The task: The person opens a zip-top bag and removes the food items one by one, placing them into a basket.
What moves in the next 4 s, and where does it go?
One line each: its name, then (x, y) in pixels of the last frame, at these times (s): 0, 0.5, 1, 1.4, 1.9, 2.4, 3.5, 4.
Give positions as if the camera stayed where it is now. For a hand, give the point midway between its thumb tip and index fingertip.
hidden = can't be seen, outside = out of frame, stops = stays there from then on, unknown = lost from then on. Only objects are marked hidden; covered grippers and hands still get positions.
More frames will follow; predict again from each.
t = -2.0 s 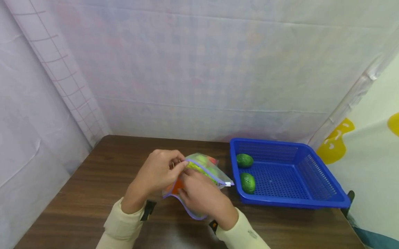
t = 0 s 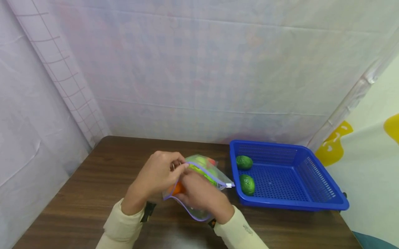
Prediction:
clear zip-top bag with purple zipper: (203, 178) (203, 174) (202, 172) (200, 171) (195, 173) (194, 198) (198, 187) (198, 187)
orange: (179, 188) (183, 189) (187, 195) (190, 199) (197, 194) (204, 186) (237, 147) (251, 144)
right hand: (170, 185) (176, 186) (181, 195) (183, 199) (190, 197) (198, 188) (230, 149) (247, 144)

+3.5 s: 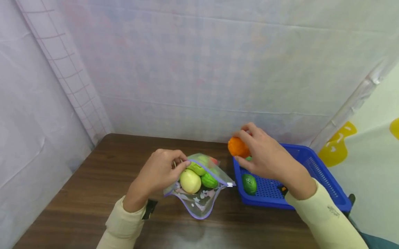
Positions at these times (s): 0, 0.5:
orange: (239, 147) (253, 143)
right hand: (232, 149) (249, 144)

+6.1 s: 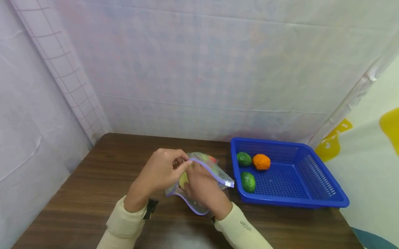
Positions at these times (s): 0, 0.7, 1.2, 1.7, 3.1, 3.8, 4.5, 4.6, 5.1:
clear zip-top bag with purple zipper: (204, 178) (202, 180) (201, 180) (202, 180) (200, 169) (195, 177) (198, 184) stops
light green chayote: hidden hidden hidden hidden (190, 189) (208, 189) (230, 152) (234, 146) (249, 137)
right hand: (184, 174) (194, 170) (194, 171) (193, 171) (189, 191) (202, 189) (227, 154) (230, 149) (246, 139)

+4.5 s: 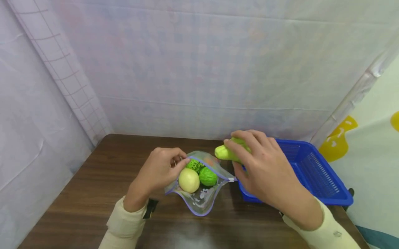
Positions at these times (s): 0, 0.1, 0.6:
light green chayote: (232, 150) (235, 145) (250, 135)
right hand: (229, 152) (232, 147) (247, 138)

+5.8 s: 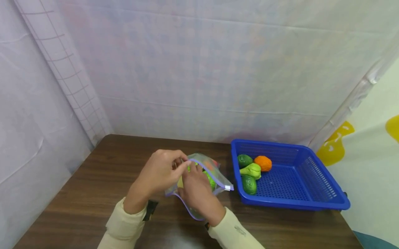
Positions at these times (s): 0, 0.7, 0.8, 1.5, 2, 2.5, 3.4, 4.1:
clear zip-top bag with purple zipper: (203, 180) (202, 182) (203, 182) (203, 182) (203, 179) (205, 175) (201, 173) (198, 173)
pale yellow pear: (181, 182) (182, 184) (182, 184) (182, 186) (182, 186) (185, 187) (193, 195) (201, 193)
right hand: (177, 175) (180, 178) (179, 178) (176, 179) (177, 178) (182, 181) (185, 191) (193, 191)

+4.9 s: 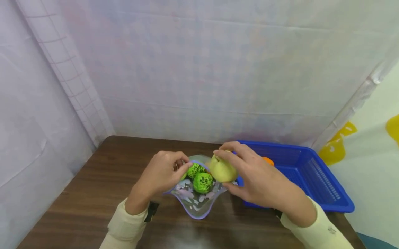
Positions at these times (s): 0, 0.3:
pale yellow pear: (223, 168) (233, 163)
right hand: (218, 169) (227, 165)

